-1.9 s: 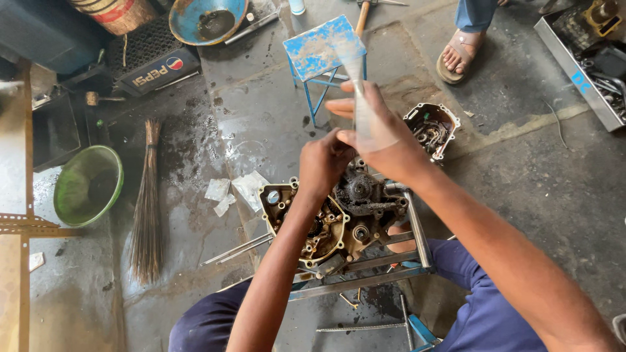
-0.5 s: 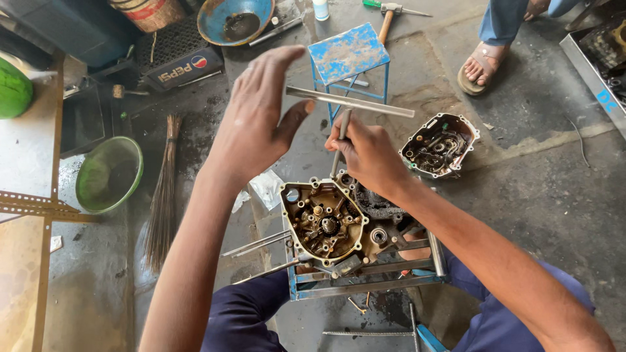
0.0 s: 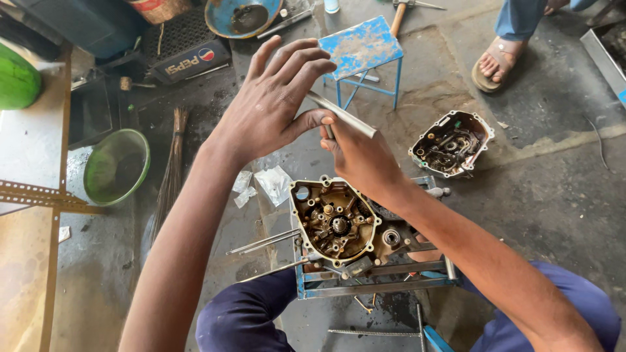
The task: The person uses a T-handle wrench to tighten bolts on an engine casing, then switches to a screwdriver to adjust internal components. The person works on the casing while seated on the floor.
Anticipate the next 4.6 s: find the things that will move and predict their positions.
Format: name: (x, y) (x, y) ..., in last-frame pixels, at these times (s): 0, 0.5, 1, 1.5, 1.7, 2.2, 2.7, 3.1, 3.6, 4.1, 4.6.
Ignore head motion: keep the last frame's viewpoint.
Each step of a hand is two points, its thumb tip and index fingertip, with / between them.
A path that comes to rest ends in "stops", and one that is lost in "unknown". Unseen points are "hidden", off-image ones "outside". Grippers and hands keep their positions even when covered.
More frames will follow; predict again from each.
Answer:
metal T-handle wrench: (328, 122) (344, 111) (337, 128) (331, 119) (344, 131) (331, 143) (326, 112) (344, 120) (351, 111) (351, 118) (345, 122)
left hand: (336, 126)/(329, 67) (340, 95)/(315, 88) (347, 123)/(314, 100) (329, 102)/(330, 80) (334, 98)/(333, 85) (320, 129)/(304, 134) (344, 152)/(342, 130) (359, 150)/(348, 147) (356, 150)/(360, 140) (354, 154)/(353, 142) (350, 160)/(344, 150)
right hand: (331, 138)/(328, 122) (333, 128)/(336, 120) (326, 164)/(341, 149) (339, 105)/(348, 93) (350, 103)/(354, 93) (292, 122)/(314, 111) (347, 51)/(320, 100) (334, 97)/(328, 87) (342, 75)/(326, 106) (331, 136)/(343, 120) (334, 140)/(340, 122)

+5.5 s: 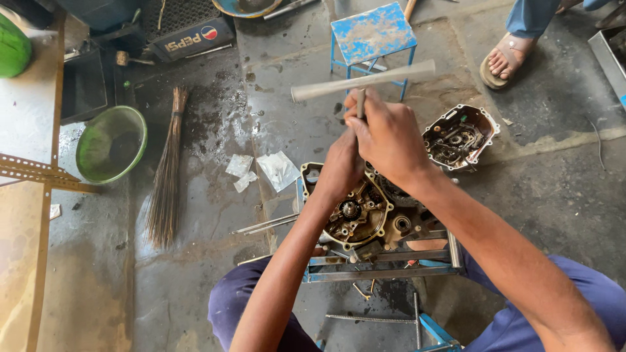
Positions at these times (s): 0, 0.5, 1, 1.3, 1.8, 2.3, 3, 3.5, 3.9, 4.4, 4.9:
metal T-handle wrench: (360, 106) (366, 107) (357, 97) (361, 104) (367, 103) (362, 101) (366, 98) (369, 93) (372, 92) (347, 135) (348, 131)
left hand: (359, 146)/(363, 130) (362, 146)/(362, 134) (360, 147)/(365, 116) (369, 141)/(351, 140) (361, 147)/(358, 134) (361, 143)/(356, 130) (366, 143)/(361, 141) (364, 142)/(357, 138) (364, 142)/(357, 137) (251, 102)/(239, 83) (261, 103)/(244, 78)
right hand: (348, 119)/(354, 99) (354, 118)/(352, 98) (375, 45)/(339, 95) (366, 85)/(352, 77) (352, 120)/(355, 89) (353, 123)/(350, 87) (353, 123)/(353, 92) (356, 123)/(371, 85) (357, 119)/(364, 99) (331, 151)/(332, 144) (332, 145)/(334, 137)

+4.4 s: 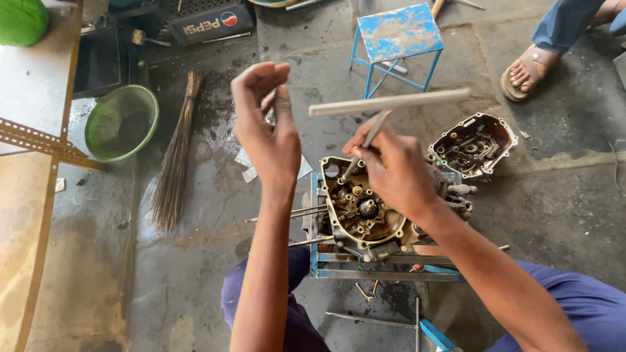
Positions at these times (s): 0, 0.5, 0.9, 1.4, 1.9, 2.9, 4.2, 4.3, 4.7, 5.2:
metal T-handle wrench: (374, 131) (373, 128) (355, 135) (342, 108) (351, 114) (355, 118) (355, 110) (356, 116) (350, 115) (356, 112)
left hand: (281, 89)/(272, 68) (298, 89)/(282, 62) (367, 127)/(342, 96) (341, 96)/(346, 64) (313, 167)/(303, 162) (358, 162)/(353, 144) (352, 159)/(345, 140) (355, 158)/(353, 150) (348, 158)/(345, 161) (350, 161)/(348, 144)
right hand: (355, 146)/(358, 139) (355, 140)/(358, 132) (337, 162)/(347, 148) (348, 93)/(351, 62) (325, 83)/(332, 84) (346, 143)/(348, 110) (341, 139)/(347, 114) (341, 142)/(346, 101) (340, 141)/(344, 97) (341, 138)/(348, 107)

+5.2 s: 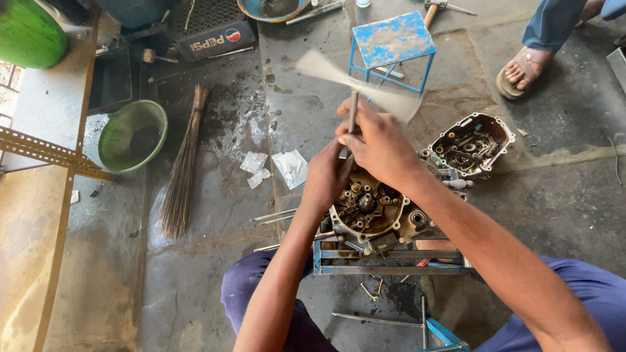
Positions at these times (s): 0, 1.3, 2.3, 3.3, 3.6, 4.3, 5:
metal T-handle wrench: (352, 113) (355, 192) (418, 163) (426, 147) (414, 158) (405, 147) (426, 178)
left hand: (349, 161)/(347, 145) (357, 198)/(352, 133) (426, 180)/(410, 129) (403, 136)/(406, 107) (402, 156)/(397, 142) (375, 188)/(377, 166) (411, 202)/(408, 191)
right hand: (339, 138)/(344, 107) (341, 199)/(330, 186) (403, 184)/(393, 178) (401, 179)/(414, 102) (405, 144)/(403, 109) (390, 107)/(385, 114) (405, 180)/(404, 163)

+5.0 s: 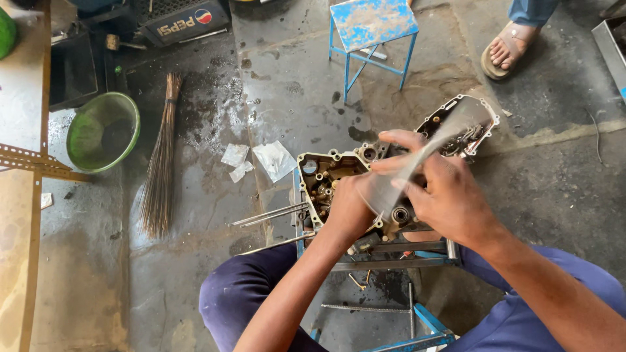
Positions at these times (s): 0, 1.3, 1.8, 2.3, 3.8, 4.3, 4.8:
metal T-handle wrench: (409, 171) (392, 153) (397, 157) (405, 151) (405, 159) (393, 201) (472, 171)
left hand: (394, 195)/(391, 184) (385, 196)/(394, 170) (385, 188)/(379, 175) (383, 193)/(390, 167) (322, 155)/(312, 136) (280, 159)/(260, 136) (290, 171)/(282, 151)
right hand: (386, 177)/(384, 159) (377, 187)/(392, 145) (383, 178)/(396, 148) (384, 174)/(395, 144) (392, 175)/(386, 165) (373, 217)/(366, 212) (466, 175)/(466, 164)

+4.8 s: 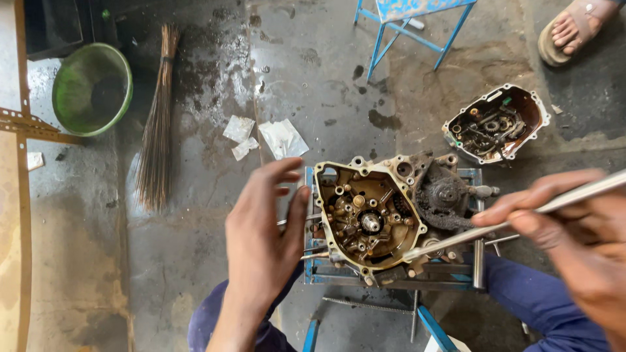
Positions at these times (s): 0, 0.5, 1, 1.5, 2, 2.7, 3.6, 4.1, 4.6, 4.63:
metal T-handle wrench: (533, 213) (498, 181) (337, 165) (323, 195) (317, 187) (323, 131) (331, 148) (326, 148) (326, 156) (328, 155)
left hand: (306, 193)/(298, 167) (321, 167)/(321, 150) (309, 191)/(257, 142) (338, 165)/(291, 147) (304, 166)/(283, 179) (333, 177)/(331, 161) (334, 178)/(337, 166) (332, 178)/(333, 166) (340, 175)/(328, 148) (337, 178)/(329, 148)
right hand: (524, 216)/(527, 203) (432, 193)/(435, 189) (325, 188)/(331, 177) (311, 222)/(334, 211) (298, 163)/(310, 164) (275, 95)/(289, 109) (317, 79)/(280, 142) (341, 102)/(304, 166) (335, 164)/(310, 165) (334, 137)/(309, 156)

